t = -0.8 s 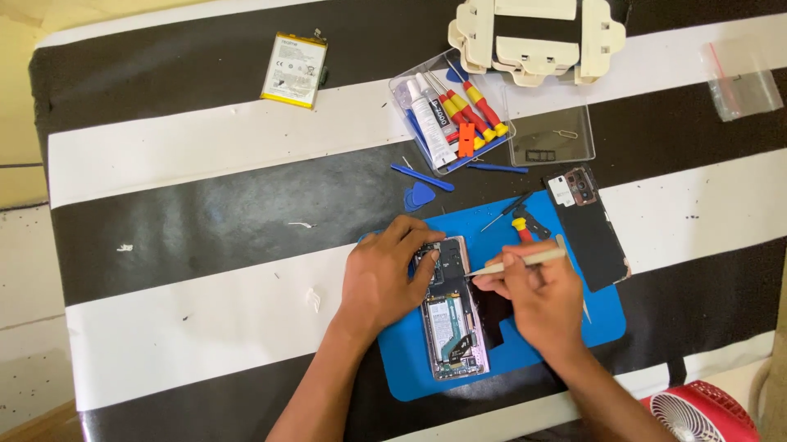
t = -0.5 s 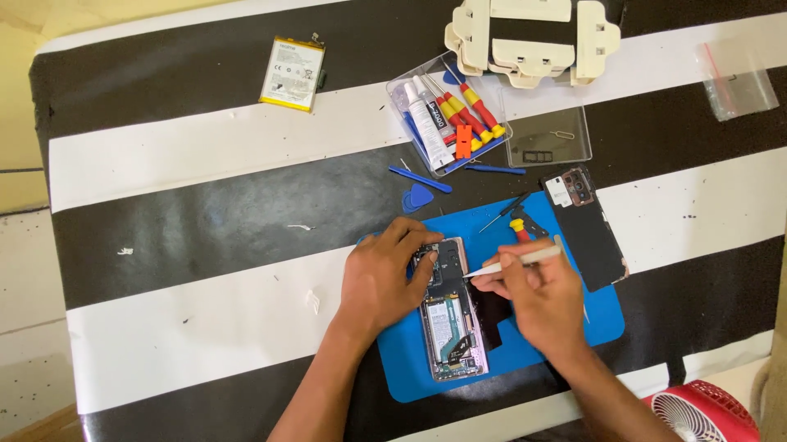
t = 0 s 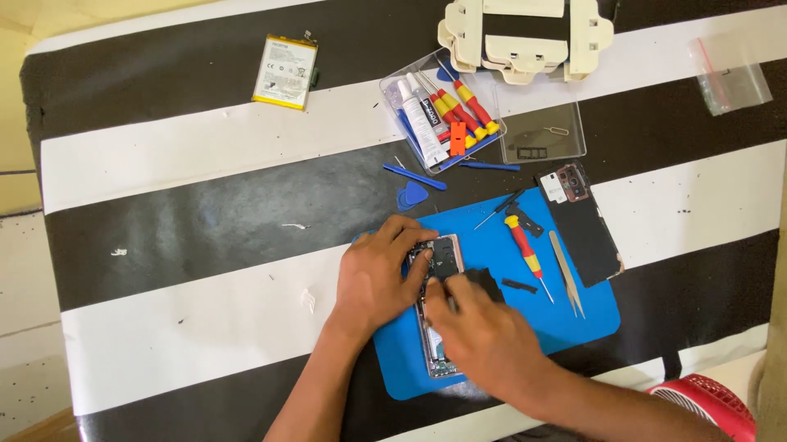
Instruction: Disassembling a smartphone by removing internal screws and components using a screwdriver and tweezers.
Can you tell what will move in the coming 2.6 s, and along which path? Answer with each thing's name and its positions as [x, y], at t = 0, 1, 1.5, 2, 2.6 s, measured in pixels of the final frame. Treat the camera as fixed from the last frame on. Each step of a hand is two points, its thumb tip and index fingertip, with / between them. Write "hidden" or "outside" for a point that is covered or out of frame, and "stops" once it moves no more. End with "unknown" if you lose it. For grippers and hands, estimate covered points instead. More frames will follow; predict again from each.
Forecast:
silver metal tweezers: [510, 261] [512, 265] [507, 247] [499, 217] [500, 209]
left hand: [427, 249]/[434, 236] [429, 254]/[432, 234] [417, 250]/[431, 235] [404, 251]/[426, 244] [403, 252]/[426, 244]
right hand: [429, 315]/[432, 292] [503, 266]/[500, 255] [498, 246]/[491, 239] [493, 217]/[486, 211] [495, 210]/[484, 210]

